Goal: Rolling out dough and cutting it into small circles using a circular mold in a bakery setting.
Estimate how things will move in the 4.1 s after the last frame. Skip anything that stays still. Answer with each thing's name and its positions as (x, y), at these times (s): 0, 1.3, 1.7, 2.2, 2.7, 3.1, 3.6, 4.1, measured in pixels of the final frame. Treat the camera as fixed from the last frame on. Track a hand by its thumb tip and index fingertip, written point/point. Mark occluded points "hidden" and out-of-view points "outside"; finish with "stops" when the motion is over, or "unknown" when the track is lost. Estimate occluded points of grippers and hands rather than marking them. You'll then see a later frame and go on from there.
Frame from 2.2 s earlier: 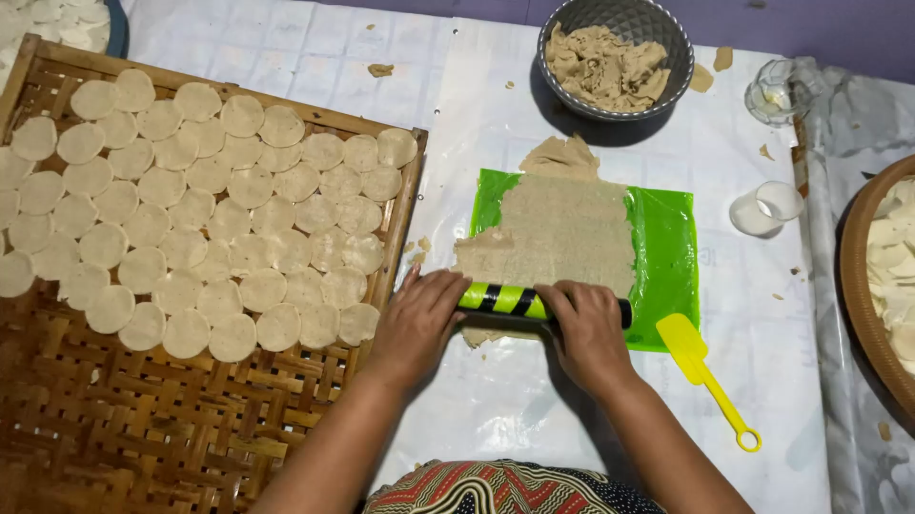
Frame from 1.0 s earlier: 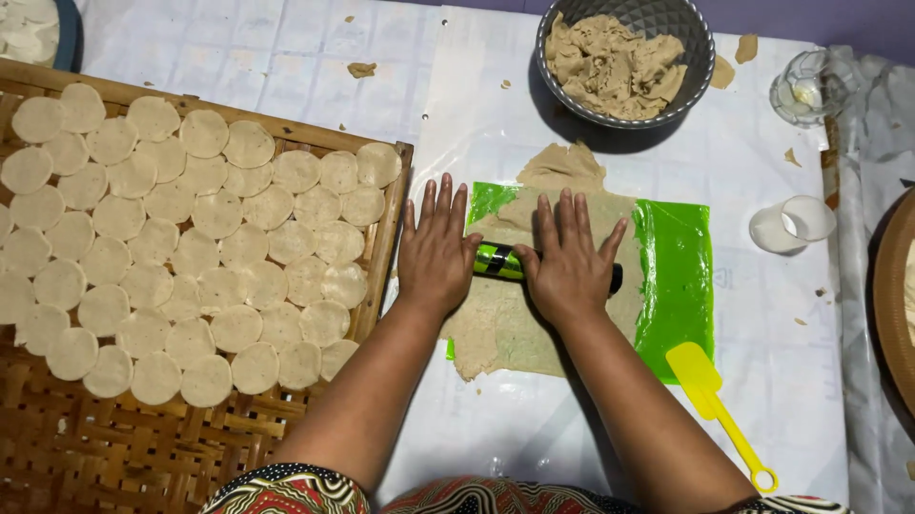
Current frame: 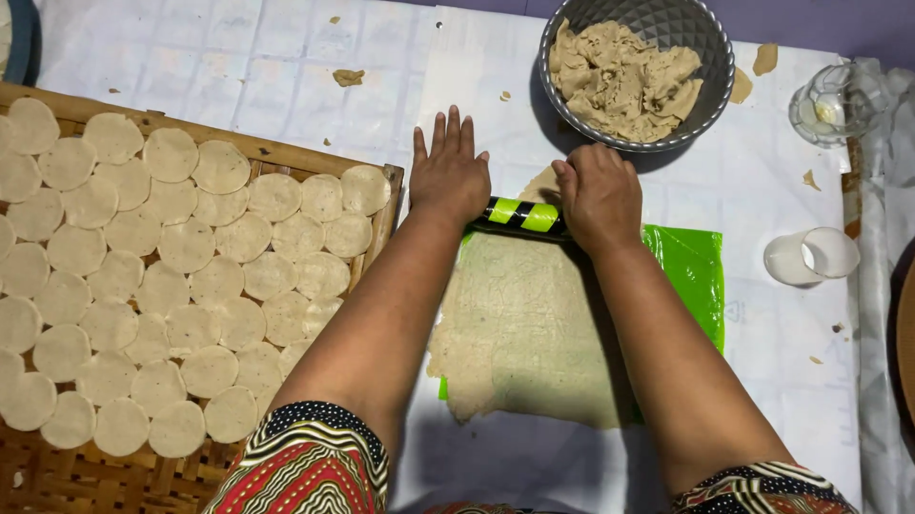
green and black striped rolling pin: (526, 217) (541, 193) (533, 250) (532, 294) (530, 318) (516, 374) (514, 429) (522, 484)
left hand: (484, 149)/(467, 120) (513, 116)/(487, 92) (484, 179)/(478, 147) (493, 240)/(478, 197) (492, 242)/(467, 203) (481, 356)/(461, 304) (485, 448)/(456, 393) (488, 484)/(483, 442)
right hand: (550, 171)/(573, 171) (554, 192)/(580, 184) (558, 283)/(573, 246) (557, 255)/(576, 221) (562, 260)/(586, 226) (541, 374)/(568, 324) (618, 475)/(614, 438) (732, 458)/(743, 440)

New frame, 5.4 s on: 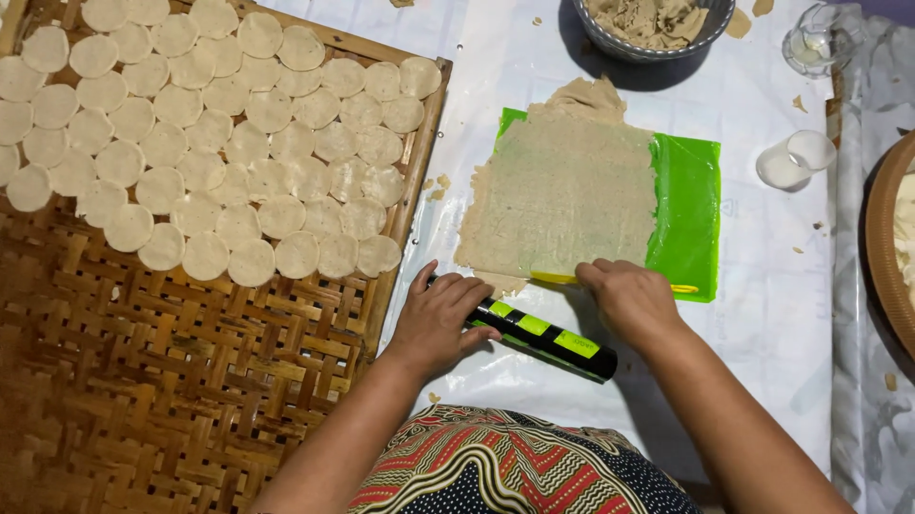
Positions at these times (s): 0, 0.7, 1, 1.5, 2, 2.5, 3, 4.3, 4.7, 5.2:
green and black striped rolling pin: (520, 328) (534, 300) (670, 230) (715, 225) (709, 222) (712, 191) (545, 156) (543, 176) (657, 197) (701, 216)
yellow plastic spatula: (608, 283) (658, 270) (658, 270) (658, 270) (658, 270) (658, 270) (658, 270) (658, 270) (658, 270) (660, 287)
small torn dough scrap: (500, 284) (508, 287) (512, 288) (476, 230) (522, 129) (513, 119) hidden hidden hidden hidden
left hand: (502, 337)/(491, 289) (489, 326)/(466, 282) (504, 304)/(500, 289) (452, 223)/(463, 217) (514, 134)/(512, 128) (496, 127)/(494, 122) (496, 113)/(491, 94) (495, 169)/(480, 132) (454, 228)/(446, 192) (455, 242)/(453, 216)
right hand: (597, 282)/(585, 284) (546, 347)/(553, 292) (674, 273)/(701, 231) (717, 268)/(753, 231) (712, 267)/(744, 232) (714, 237)/(747, 194) (553, 181)/(553, 136) (545, 200)/(539, 169) (652, 223)/(677, 184) (664, 316)/(687, 298)

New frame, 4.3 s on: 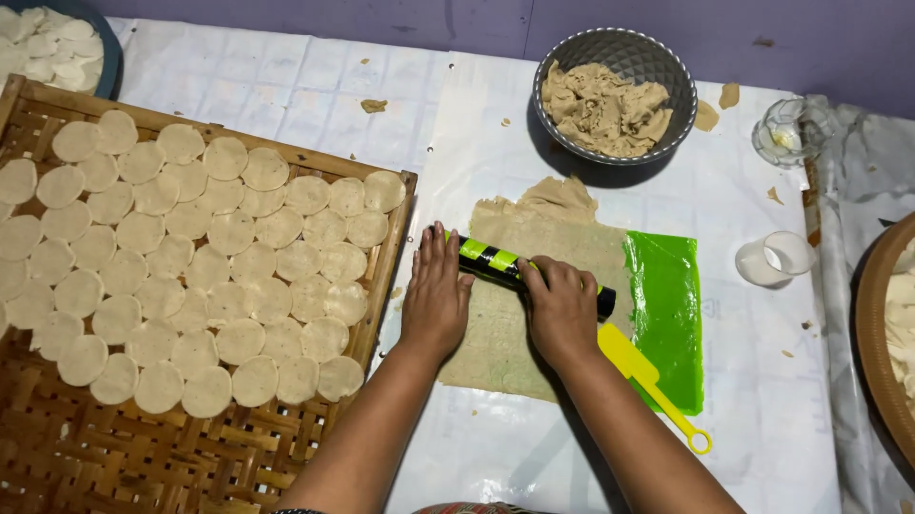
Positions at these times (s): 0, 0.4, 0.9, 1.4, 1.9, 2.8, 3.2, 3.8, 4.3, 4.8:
green and black striped rolling pin: (520, 271) (639, 283) (684, 300) (684, 300) (684, 300) (684, 300) (684, 300) (684, 300) (681, 294) (717, 338)
yellow plastic spatula: (649, 384) (649, 384) (648, 385) (561, 339) (465, 329) (519, 228) (608, 353) (774, 372) (799, 385) (799, 385)
thin strip of dough: hidden (446, 321) (446, 321) (446, 321) (446, 321) (443, 312) (441, 308) (448, 357) (606, 363) (639, 360)
left hand: (470, 271)/(454, 231) (432, 330)/(423, 291) (434, 344)/(431, 316) (451, 357)/(438, 331) (451, 354)/(440, 325) (452, 281)/(453, 257) (431, 296)/(434, 286) (433, 363)/(436, 350) (605, 360)/(609, 349) (630, 367)/(642, 339)
right hand: (524, 292)/(517, 262) (635, 310)/(657, 272) (656, 408)/(678, 387) (573, 333)/(558, 332) (465, 326)/(478, 327) (529, 222)/(512, 222) (633, 373)/(608, 348) (769, 392)/(788, 378) (686, 337)/(712, 294) (725, 389)/(751, 336)

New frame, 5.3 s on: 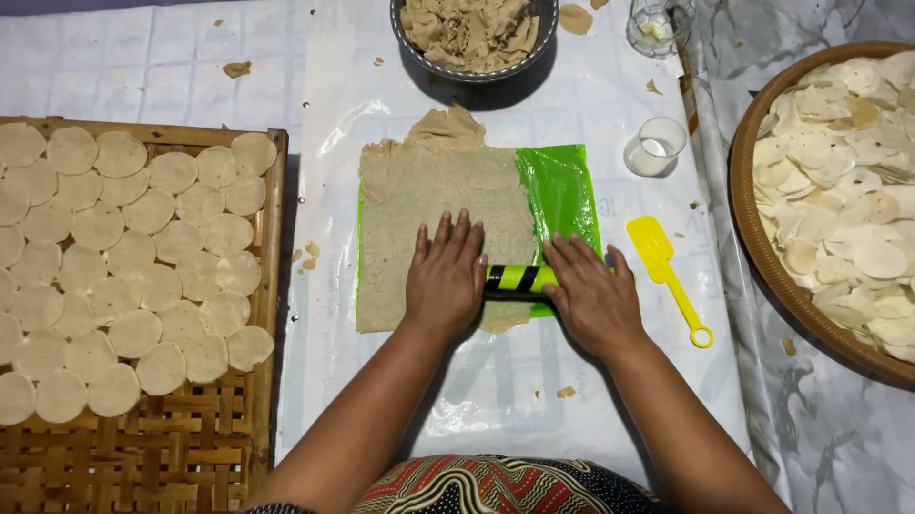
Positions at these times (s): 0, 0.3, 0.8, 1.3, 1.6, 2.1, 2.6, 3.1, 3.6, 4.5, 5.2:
green and black striped rolling pin: (523, 281) (519, 255) (520, 313) (523, 330) (520, 329) (469, 267) (421, 208) (418, 176) (420, 144) (434, 157) (431, 214)
left hand: (487, 257)/(480, 224) (483, 204)/(465, 171) (483, 339)/(471, 287) (483, 342)/(465, 306) (429, 302)/(411, 268) (404, 282)/(397, 243) (361, 187)/(339, 156) (354, 141)/(328, 113) (348, 76)/(336, 61) (375, 94)/(353, 68) (397, 223)/(382, 189)
right hand: (542, 283)/(541, 244) (541, 211)/(559, 180) (554, 344)/(574, 298) (649, 297)/(647, 273) (665, 297)/(664, 270) (518, 289)/(506, 243) (420, 191)/(454, 162) (424, 183)/(462, 155) (461, 163)/(465, 114) (445, 104)/(474, 86) (647, 308)/(664, 288)

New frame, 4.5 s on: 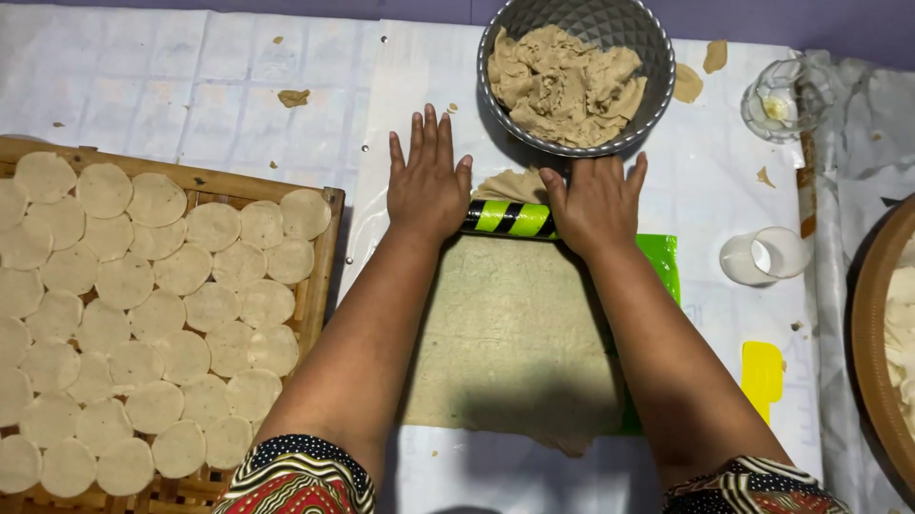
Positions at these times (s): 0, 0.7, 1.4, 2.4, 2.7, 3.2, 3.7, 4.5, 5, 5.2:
green and black striped rolling pin: (515, 220) (510, 293) (486, 377) (492, 359) (492, 359) (492, 359) (474, 361) (593, 376) (587, 328) (587, 353)
yellow plastic spatula: (762, 400) (759, 410) (481, 212) (660, 199) (679, 224) stops
large ragged dough offcut: (512, 187) (512, 187) (512, 187) (510, 203) (505, 201) (567, 240) (641, 343) (683, 372) stops
left hand: (469, 156)/(444, 119) (479, 311)/(469, 274) (449, 401)/(437, 350) (445, 219)/(440, 185) (455, 212)/(451, 207) (530, 269)/(531, 214) (480, 395)/(476, 350) (577, 395)/(578, 345) (570, 283)/(542, 238) (566, 346)/(550, 295)
right hand: (545, 173)/(576, 151) (744, 432)/(768, 414) (454, 224)/(467, 217) (638, 207)/(648, 178) (538, 218)/(556, 201) (562, 237)/(574, 213) (661, 367)/(645, 340) (638, 411)/(662, 356) (632, 302)/(662, 254) (622, 364)/(659, 308)

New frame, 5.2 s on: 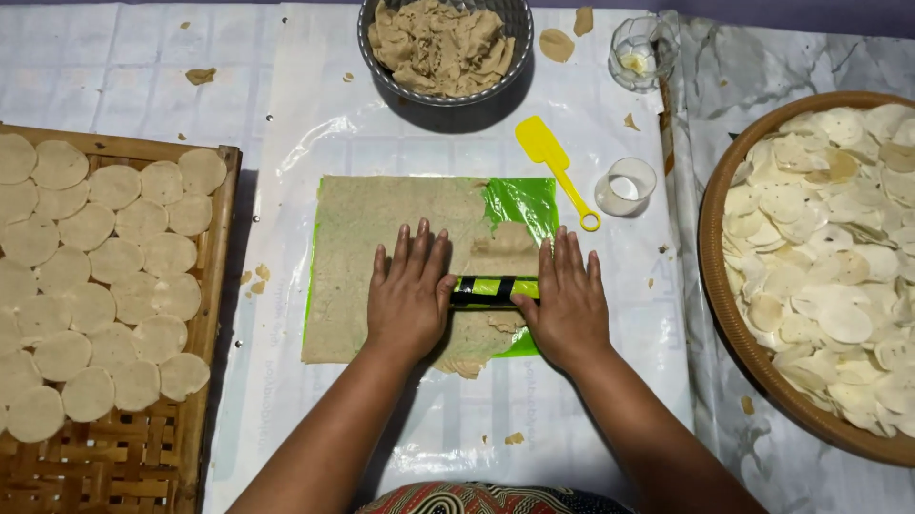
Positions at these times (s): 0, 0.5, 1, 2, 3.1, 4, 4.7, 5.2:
green and black striped rolling pin: (489, 291) (491, 323) (499, 293) (478, 213) (481, 229) (477, 169) (475, 232) (477, 180)
left hand: (454, 275)/(443, 233) (459, 297)/(433, 248) (452, 323)/(449, 279) (444, 190)/(424, 160) (446, 196)/(432, 163) (396, 114)/(361, 85) (435, 240)/(430, 197) (422, 134)/(391, 102)
right hand: (512, 293)/(546, 243) (522, 300)/(542, 251) (559, 315)/(554, 283) (492, 198)/(531, 167) (504, 208)/(534, 168) (505, 84)/(542, 63) (519, 251)/(529, 209) (512, 120)/(541, 91)

